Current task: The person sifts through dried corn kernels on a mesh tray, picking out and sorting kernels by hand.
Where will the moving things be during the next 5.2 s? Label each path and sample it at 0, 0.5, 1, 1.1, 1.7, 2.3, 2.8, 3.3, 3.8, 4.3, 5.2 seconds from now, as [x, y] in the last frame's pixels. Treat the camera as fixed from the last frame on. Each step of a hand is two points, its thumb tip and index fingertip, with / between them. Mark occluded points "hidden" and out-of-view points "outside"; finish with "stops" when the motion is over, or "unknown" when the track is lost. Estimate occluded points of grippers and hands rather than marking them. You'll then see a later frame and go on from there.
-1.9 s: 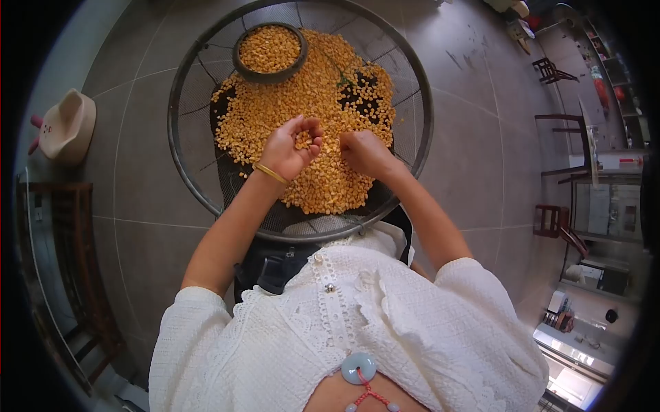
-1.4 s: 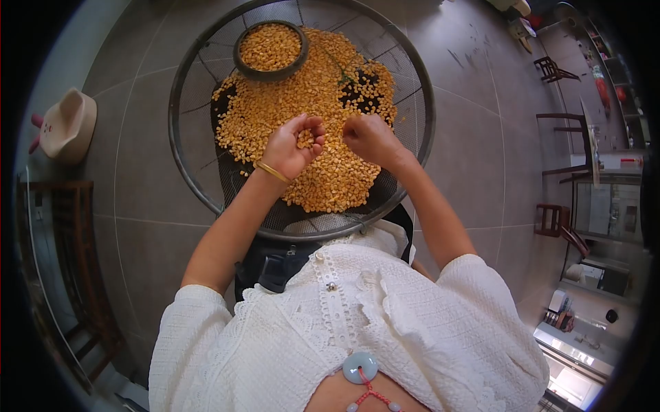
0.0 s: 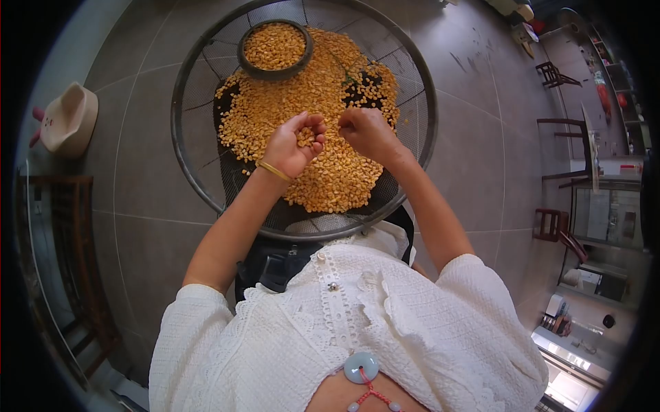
handful of yellow corn kernels: [306, 137] [307, 135] [300, 135] [303, 135] [296, 132] [287, 129] stops
left hand: [303, 114]/[319, 120] [301, 113]/[316, 119] [297, 113]/[311, 117] [299, 111]/[312, 117] [293, 110]/[307, 115] [280, 109]/[293, 109] [285, 109]/[298, 110] [288, 110]/[301, 111] [282, 108]/[296, 110] stops
right hand: [344, 129]/[344, 128] [319, 123]/[317, 119] [339, 123]/[337, 123] [333, 115]/[332, 113] [332, 125]/[335, 122] [318, 141]/[318, 139] [321, 130]/[323, 126] [315, 109]/[311, 105] [319, 119]/[320, 114] [320, 131]/[323, 127] [313, 119]/[313, 117]

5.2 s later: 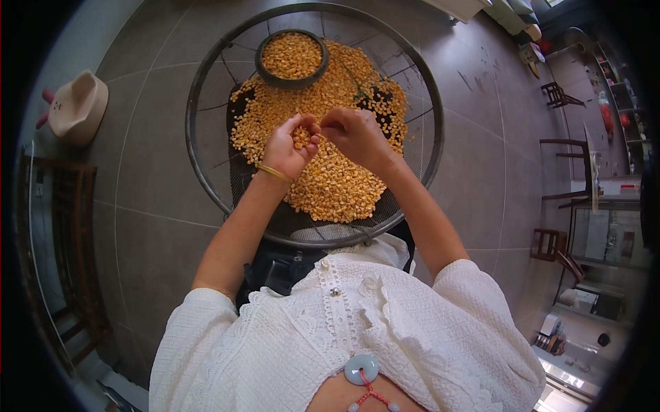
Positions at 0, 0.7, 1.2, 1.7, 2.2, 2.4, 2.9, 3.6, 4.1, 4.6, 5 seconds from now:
handful of yellow corn kernels: [301, 137] [301, 144] [297, 138] [298, 138] [279, 134] [275, 128] [282, 130] [276, 126] [279, 130] stops
left hand: [296, 116]/[309, 119] [303, 122]/[313, 119] [295, 115]/[308, 118] [295, 117]/[307, 118] [274, 114]/[283, 113] [271, 108]/[280, 107] [276, 110]/[288, 110] [269, 107]/[280, 106] [272, 110]/[283, 109] stops
right hand: [327, 130]/[327, 129] [342, 141]/[343, 136] [340, 189]/[342, 184] [343, 127]/[341, 121] [304, 152]/[304, 147] [318, 138]/[318, 138] [317, 148]/[319, 146] [306, 140]/[309, 136] [308, 141]/[311, 137] [312, 132]/[312, 131] [319, 126]/[319, 123]

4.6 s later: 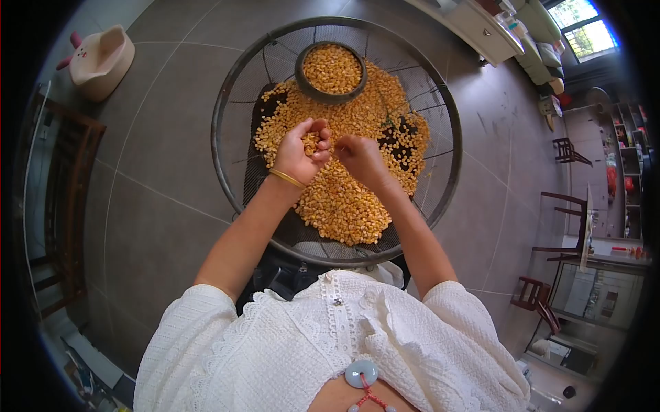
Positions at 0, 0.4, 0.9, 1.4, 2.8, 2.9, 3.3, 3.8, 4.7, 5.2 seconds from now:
left hand: [309, 120]/[321, 125] [308, 121]/[321, 125] [311, 122]/[322, 126] [320, 126]/[334, 131] [343, 171]/[346, 168] [342, 157]/[350, 156] [333, 141]/[346, 137] [341, 140]/[355, 125] [348, 169]/[351, 161] [342, 150]/[348, 145]
right hand: [338, 151]/[338, 150] [347, 147]/[348, 144] [340, 160]/[345, 155] [353, 125]/[353, 121] [370, 129]/[368, 129] [370, 129]/[366, 130] [384, 125]/[375, 127] [384, 126]/[374, 133] [383, 127]/[373, 133] [379, 128]/[367, 133]

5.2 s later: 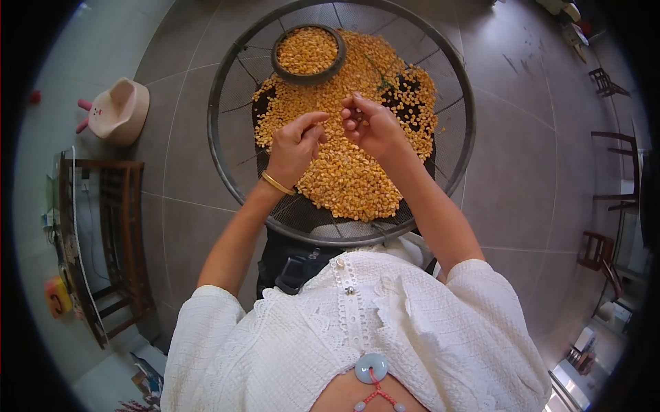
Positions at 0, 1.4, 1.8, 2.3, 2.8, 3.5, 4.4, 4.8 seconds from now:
small handful of yellow corn kernels: hidden [298, 144] [307, 144] [294, 146] [318, 150] [322, 155] [320, 135] [308, 134]
left hand: [319, 128]/[326, 121] [296, 124]/[305, 125] [301, 126]/[312, 125] [296, 124]/[304, 123] [318, 129]/[331, 134] [323, 130]/[337, 139] [319, 114]/[332, 118] [303, 112]/[315, 116]
right hand: [359, 94]/[346, 103] [331, 130]/[332, 124] [340, 128]/[339, 123] [345, 169]/[350, 168] [332, 131]/[335, 120] [330, 129]/[339, 123] [352, 117]/[357, 105] [346, 162]/[351, 157]

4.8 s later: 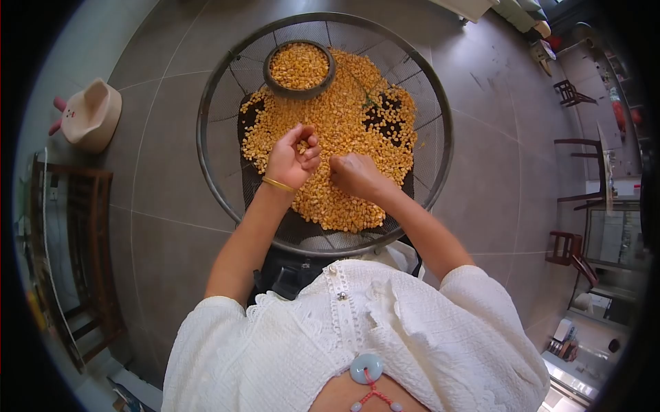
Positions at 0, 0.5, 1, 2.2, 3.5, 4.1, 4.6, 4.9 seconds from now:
small handful of yellow corn kernels: [302, 147] [308, 150] [322, 156] hidden [296, 124] [297, 129] [298, 133] hidden
left hand: [298, 125]/[310, 130] [305, 127]/[318, 134] [320, 132]/[335, 141] [321, 134]/[326, 139] [300, 106]/[304, 116] [325, 148]/[321, 144] [307, 114]/[311, 116] [310, 120]/[315, 122]
right hand: [334, 176]/[339, 171] [346, 153]/[352, 148] [348, 147]/[353, 147] [352, 187]/[354, 181] [364, 111]/[358, 113] [343, 126]/[343, 131] [336, 142]/[340, 139] [335, 129]/[337, 134]

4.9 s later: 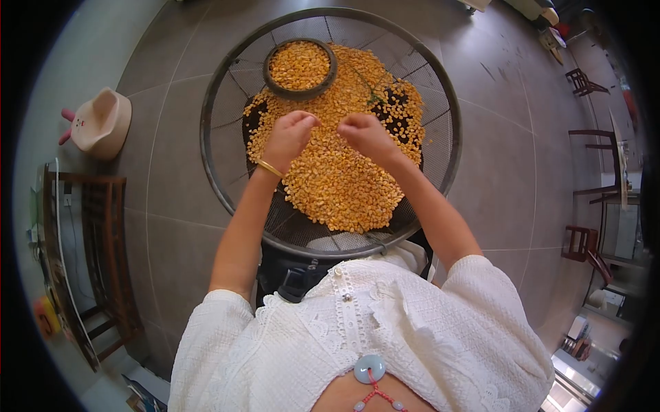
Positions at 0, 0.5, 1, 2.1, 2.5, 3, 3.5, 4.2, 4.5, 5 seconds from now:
few pale corn kernels: hidden hidden hidden hidden hidden hidden hidden hidden [335, 155] [354, 138]
left hand: [311, 121]/[316, 122] [317, 153]/[315, 139] [304, 117]/[309, 121] [326, 127]/[326, 142] [345, 159]/[340, 154] [345, 156]/[339, 151] [336, 152]/[331, 149] [312, 122]/[317, 128] [282, 102]/[290, 110] [321, 155]/[315, 150]
right hand: [338, 128]/[340, 133] [340, 163]/[342, 159] [340, 157]/[343, 157] [356, 124]/[352, 128] [348, 146]/[351, 143] [372, 108]/[361, 113] [373, 114]/[363, 119] [345, 171]/[345, 167] [329, 166]/[329, 162] [343, 130]/[342, 137]

